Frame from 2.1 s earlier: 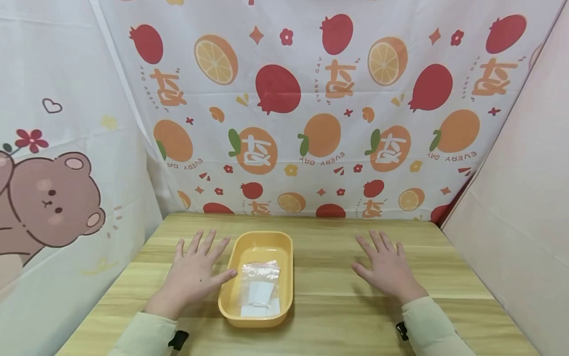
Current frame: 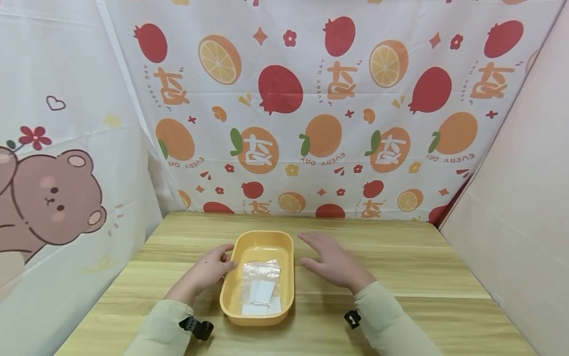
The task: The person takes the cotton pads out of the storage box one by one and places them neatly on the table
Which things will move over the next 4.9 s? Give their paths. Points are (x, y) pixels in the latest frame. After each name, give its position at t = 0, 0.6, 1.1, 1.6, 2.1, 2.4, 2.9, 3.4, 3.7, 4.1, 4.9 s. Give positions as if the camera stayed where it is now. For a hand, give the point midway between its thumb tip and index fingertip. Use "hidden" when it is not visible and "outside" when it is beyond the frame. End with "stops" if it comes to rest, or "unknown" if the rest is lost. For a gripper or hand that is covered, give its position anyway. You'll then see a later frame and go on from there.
clear zip bag with white cotton pad: (260, 284) (260, 284) (260, 284) (260, 284) (260, 284) (259, 283) (260, 284) (259, 282) (260, 279) (259, 276) (285, 252)
right hand: (283, 248) (252, 253) (247, 257) (246, 264) (248, 267) (252, 267) (254, 269) (252, 267) (250, 265) (248, 264) (273, 234)

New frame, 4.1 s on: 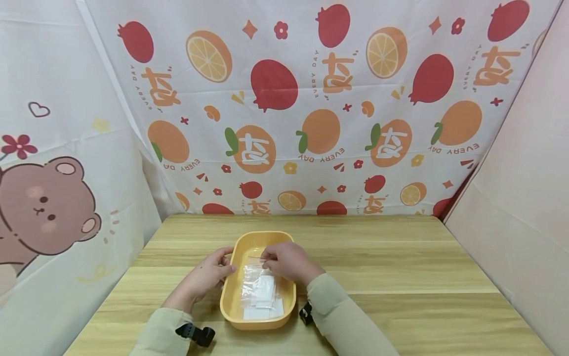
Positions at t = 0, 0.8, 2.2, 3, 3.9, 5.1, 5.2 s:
clear zip bag with white cotton pad: (260, 280) (284, 255) (321, 263) (317, 277) stops
right hand: (248, 266) (272, 236) (306, 245) (295, 260) (297, 255) (289, 244) (286, 245)

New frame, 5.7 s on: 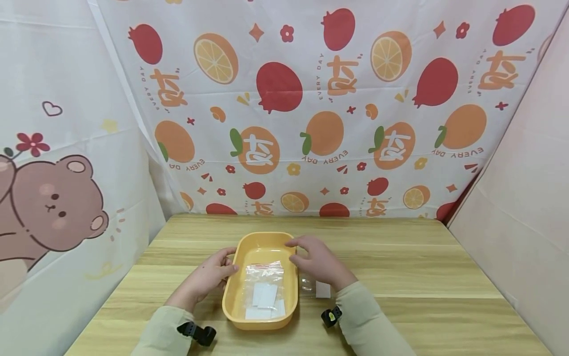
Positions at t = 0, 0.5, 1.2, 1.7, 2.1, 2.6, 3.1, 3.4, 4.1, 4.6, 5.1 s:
right hand: (273, 252) (262, 260) (249, 265) (248, 269) (251, 273) (253, 280) (254, 273) (251, 272) (252, 272) (252, 269) (249, 263)

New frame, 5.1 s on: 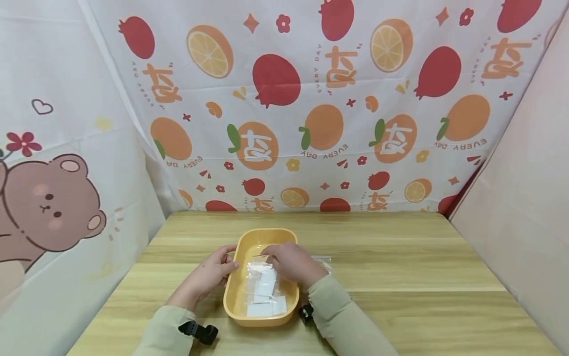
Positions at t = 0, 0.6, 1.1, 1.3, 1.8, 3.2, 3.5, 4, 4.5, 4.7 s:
clear zip bag with white cotton pad: (262, 277) (266, 273) (269, 267) (271, 265) (277, 254) (317, 249) (328, 251) (349, 260) (352, 276) (347, 274)
right hand: (249, 259) (253, 257) (257, 251) (259, 246) (266, 235) (306, 231) (316, 232) (336, 244) (333, 261) (332, 259)

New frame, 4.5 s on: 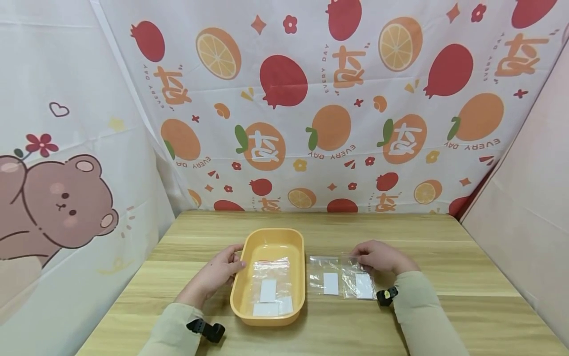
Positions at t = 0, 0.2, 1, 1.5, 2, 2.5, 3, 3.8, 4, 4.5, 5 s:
right hand: (340, 262) (339, 260) (336, 254) (335, 249) (319, 246) (292, 252) (266, 258) (262, 268) (264, 270) (266, 270) (261, 268)

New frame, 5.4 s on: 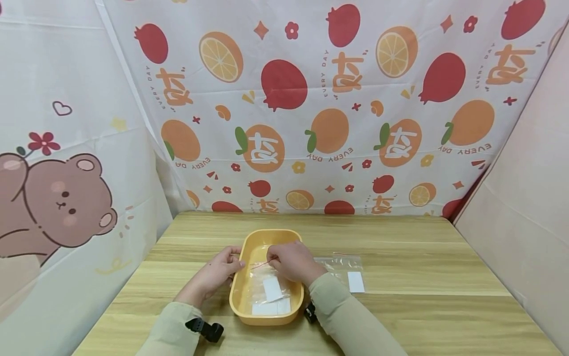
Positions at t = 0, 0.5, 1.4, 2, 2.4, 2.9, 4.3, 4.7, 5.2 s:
clear zip bag with white cotton pad: (269, 282) (267, 273) (282, 250) (301, 245) (316, 239) hidden (383, 260) (383, 272) (381, 273)
right hand: (254, 265) (256, 252) (277, 230) (297, 225) (311, 222) unknown

